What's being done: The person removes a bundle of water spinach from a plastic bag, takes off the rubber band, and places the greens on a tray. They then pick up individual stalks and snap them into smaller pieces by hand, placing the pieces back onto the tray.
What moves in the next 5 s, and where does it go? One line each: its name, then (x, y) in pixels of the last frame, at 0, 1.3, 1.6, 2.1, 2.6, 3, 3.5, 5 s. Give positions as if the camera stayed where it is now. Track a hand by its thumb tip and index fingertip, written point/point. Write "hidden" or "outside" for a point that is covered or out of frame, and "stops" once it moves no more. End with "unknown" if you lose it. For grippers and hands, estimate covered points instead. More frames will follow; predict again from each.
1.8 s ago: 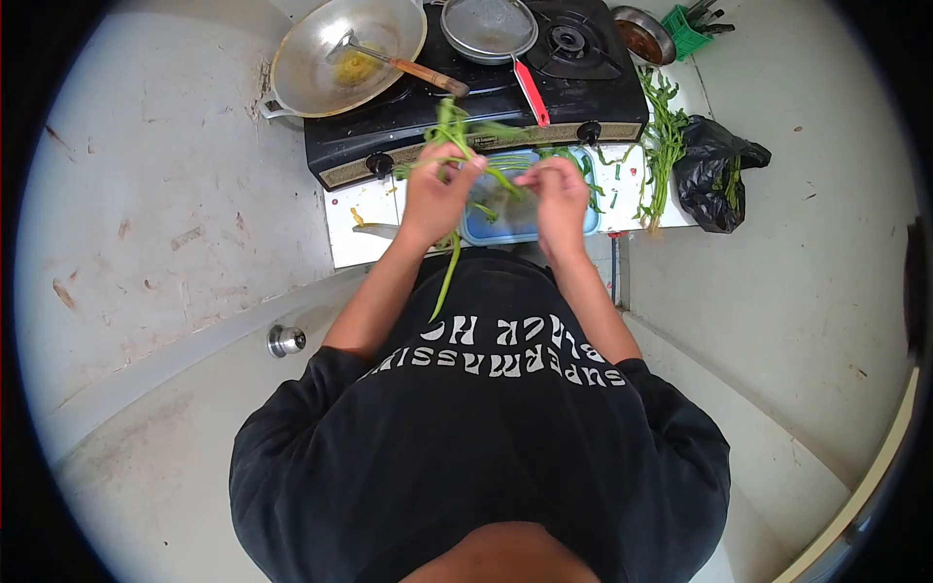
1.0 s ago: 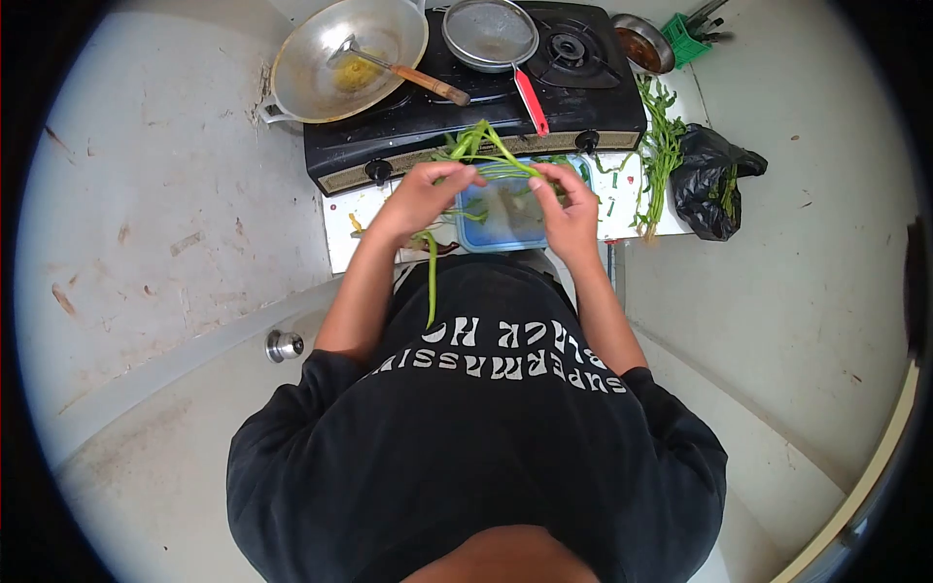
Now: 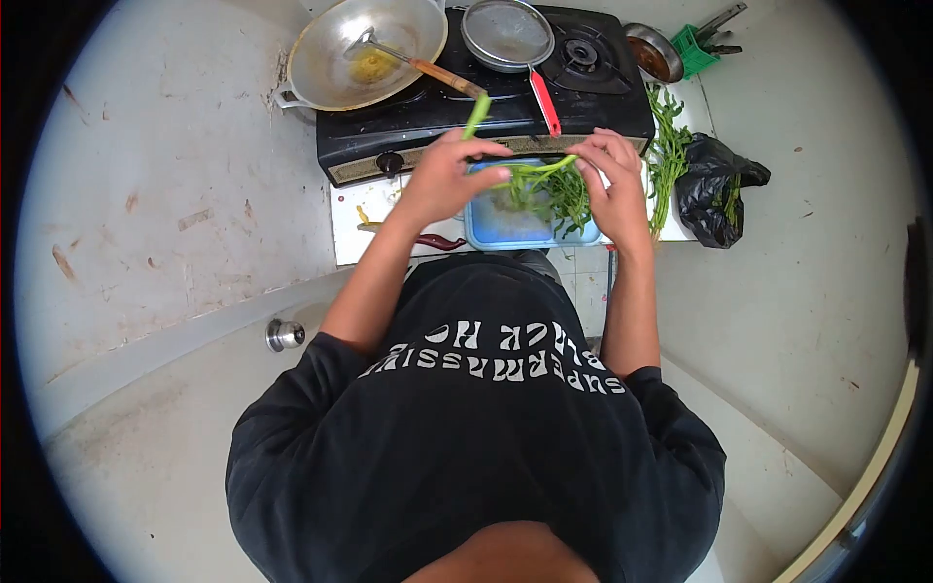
water spinach stalk with roots: (478, 165) (497, 176) (522, 193) (556, 215) (555, 225) (556, 223) (558, 224) (579, 196)
left hand: (502, 171)/(501, 154) (531, 192)/(524, 184) (547, 184)/(541, 175) (571, 190)/(569, 188) (566, 203)/(565, 199) (577, 220)/(569, 212) (579, 220)/(574, 213) (593, 189)/(590, 171)
right hand: (583, 164)/(575, 149) (590, 183)/(594, 179) (623, 177)/(625, 172) (603, 207)/(601, 199) (588, 224)/(586, 218) (598, 216)/(595, 219) (608, 182)/(594, 188) (665, 211)/(658, 218)

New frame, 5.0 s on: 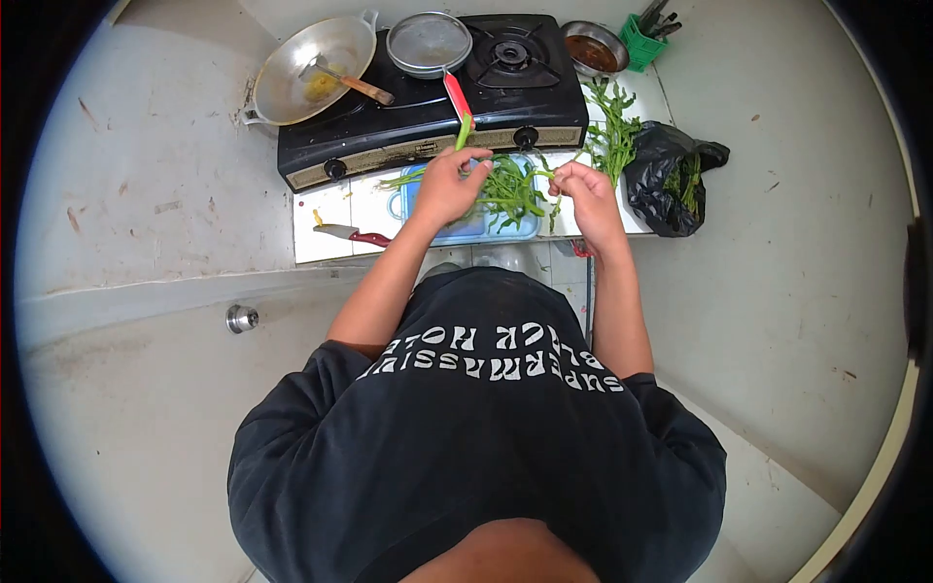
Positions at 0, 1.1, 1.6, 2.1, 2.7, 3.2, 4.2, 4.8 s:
water spinach stalk with roots: (469, 175) (478, 193) (475, 197) (466, 201) (440, 188) (429, 183) (405, 182) (372, 190)
left hand: (489, 168)/(488, 154) (502, 207)/(496, 202) (493, 217)/(487, 210) (480, 216)/(472, 211) (461, 194)/(452, 190) (455, 191)/(444, 187) (432, 180)/(423, 178) (394, 171)/(390, 173)
right hand: (560, 178)/(553, 187) (533, 192)/(533, 191) (517, 196)/(516, 196) (513, 173)/(511, 174) (511, 174)/(513, 151) (475, 180)/(472, 172) (502, 190)/(506, 173) (436, 199)/(436, 189)

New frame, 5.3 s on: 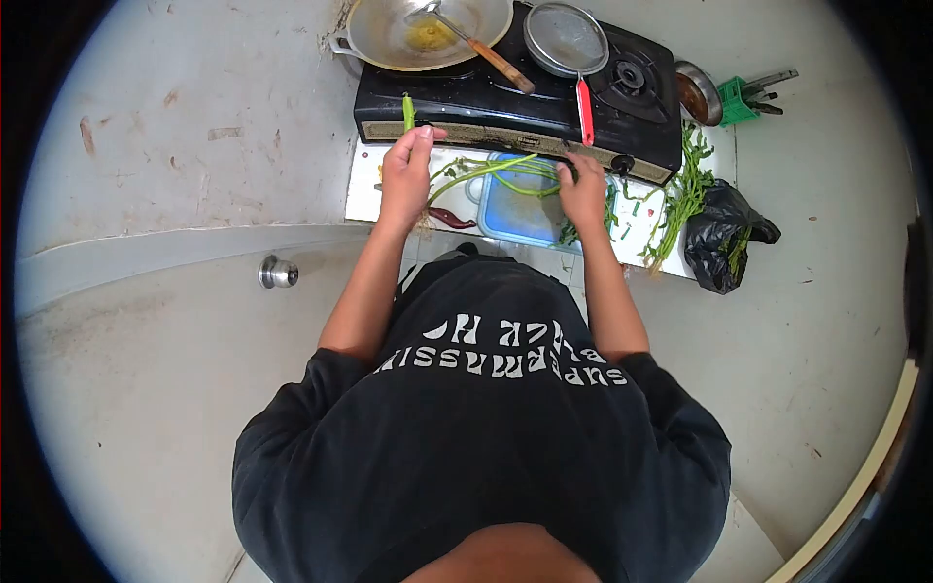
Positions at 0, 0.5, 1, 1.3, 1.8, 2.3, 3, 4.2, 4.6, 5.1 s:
water spinach stalk with roots: (423, 175) (428, 175) (407, 168) (415, 168) (426, 180) (469, 197) (548, 188) (582, 202) (565, 199) (556, 197)
left hand: (425, 132)/(443, 140) (409, 124)/(438, 129) (386, 126)/(415, 129) (403, 123)/(425, 128) (445, 149)/(453, 147) (496, 204)/(490, 200) (583, 193)/(578, 193) (613, 202)/(608, 205) (595, 217)/(588, 206) (580, 221)/(576, 212)
right hand: (560, 167)/(564, 155) (540, 188)/(545, 174) (534, 172)/(532, 164) (512, 171)/(518, 145) (478, 179)/(479, 172) (524, 196)/(521, 192) (597, 192)/(596, 186) (629, 191)/(629, 186) (619, 205)/(620, 183) (604, 218)/(600, 213)

